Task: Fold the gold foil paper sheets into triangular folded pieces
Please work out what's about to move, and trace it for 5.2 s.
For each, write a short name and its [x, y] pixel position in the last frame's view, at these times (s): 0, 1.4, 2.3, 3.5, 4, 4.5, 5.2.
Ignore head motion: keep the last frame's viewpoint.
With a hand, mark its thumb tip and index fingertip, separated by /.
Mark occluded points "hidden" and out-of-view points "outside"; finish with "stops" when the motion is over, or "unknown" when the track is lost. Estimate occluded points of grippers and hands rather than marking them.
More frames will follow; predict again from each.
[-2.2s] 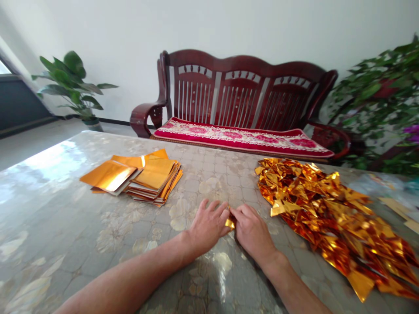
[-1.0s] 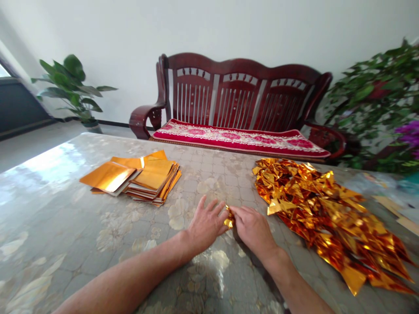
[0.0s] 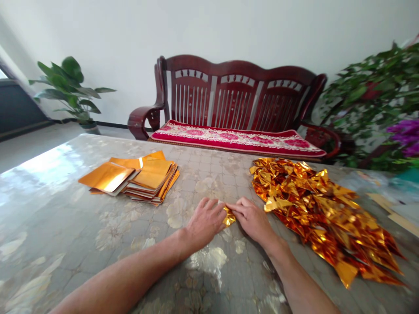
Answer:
small folded gold foil sheet: [228, 217] [221, 215] [218, 218] [218, 217] [218, 217] [218, 217] [216, 223]
left hand: [227, 222]/[224, 215] [212, 211]/[214, 211] [212, 207]/[211, 207] [208, 216]/[206, 218] [214, 213]/[209, 211] [208, 210]/[205, 208] [205, 214]/[209, 211]
right hand: [234, 209]/[225, 204] [229, 212]/[228, 209] [228, 212]/[227, 215] [228, 216]/[226, 220] [226, 214]/[230, 219] [228, 214]/[229, 215] [226, 218]/[225, 223]

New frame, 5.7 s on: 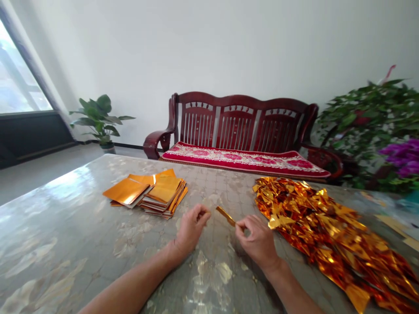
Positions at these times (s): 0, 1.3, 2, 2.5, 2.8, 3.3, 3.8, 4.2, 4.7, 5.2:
small folded gold foil sheet: [227, 216] [225, 235] [222, 240] [222, 241] [221, 242] [221, 243] [222, 244] [222, 241] [225, 229] [225, 234]
left hand: [210, 216]/[209, 218] [224, 227]/[221, 236] [225, 228]/[223, 234] [223, 227]/[221, 234] [221, 229]/[221, 234] [222, 229]/[221, 237] [223, 230]/[222, 237] [225, 234]/[223, 235] [221, 229]/[221, 233] [224, 233]/[229, 227]
right hand: [241, 224]/[240, 232] [229, 222]/[227, 223] [227, 225]/[228, 229] [228, 224]/[227, 226] [229, 225]/[225, 227] [229, 221]/[229, 231] [225, 226]/[228, 230] [227, 225]/[229, 229] [227, 226]/[227, 228] [234, 218]/[235, 222]

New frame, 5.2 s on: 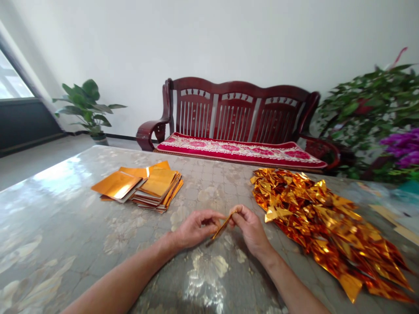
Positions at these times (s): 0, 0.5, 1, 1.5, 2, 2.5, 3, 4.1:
small folded gold foil sheet: [221, 229] [225, 228] [226, 221] [220, 219] [220, 220] [219, 220] [217, 220] [218, 224]
left hand: [220, 227]/[226, 221] [223, 235]/[228, 236] [216, 231]/[218, 231] [210, 219]/[209, 218] [207, 218]/[210, 219] [208, 217]/[212, 219] [208, 218]/[210, 223] [210, 221]/[212, 227]
right hand: [231, 212]/[232, 216] [228, 215]/[229, 218] [231, 213]/[232, 215] [231, 215]/[236, 210] [232, 221]/[230, 218] [232, 222]/[227, 222] [233, 223]/[223, 223] [226, 225]/[219, 229]

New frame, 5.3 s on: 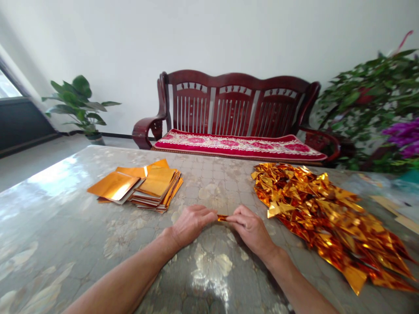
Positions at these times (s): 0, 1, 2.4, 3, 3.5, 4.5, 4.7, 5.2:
left hand: [211, 220]/[215, 221] [210, 219]/[215, 223] [213, 216]/[216, 214] [214, 219]/[212, 224] [214, 222]/[214, 226] [217, 227]/[219, 230] [217, 227]/[218, 229] [215, 215]/[214, 217]
right hand: [230, 220]/[224, 221] [228, 222]/[222, 222] [228, 220]/[226, 208] [226, 220]/[220, 219] [226, 220]/[220, 224] [229, 222]/[223, 229] [228, 220]/[221, 227] [229, 216]/[222, 213]

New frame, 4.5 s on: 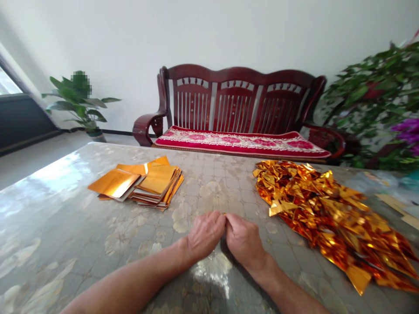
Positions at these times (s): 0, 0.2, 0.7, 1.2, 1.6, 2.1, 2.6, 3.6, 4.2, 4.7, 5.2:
left hand: [218, 225]/[220, 228] [218, 225]/[219, 227] [215, 212]/[215, 215] [216, 211]/[215, 215] [218, 215]/[222, 214] [217, 213]/[217, 218] [212, 212]/[216, 204] [217, 215]/[219, 215] [217, 214]/[218, 208] [215, 216]/[221, 214] [215, 219]/[228, 209]
right hand: [230, 220]/[224, 227] [229, 219]/[222, 225] [230, 214]/[223, 211] [231, 217]/[225, 209] [232, 216]/[226, 216] [232, 215]/[226, 217] [233, 215]/[226, 214] [235, 214]/[226, 211] [235, 214]/[222, 213] [226, 217]/[222, 214] [227, 214]/[223, 211]

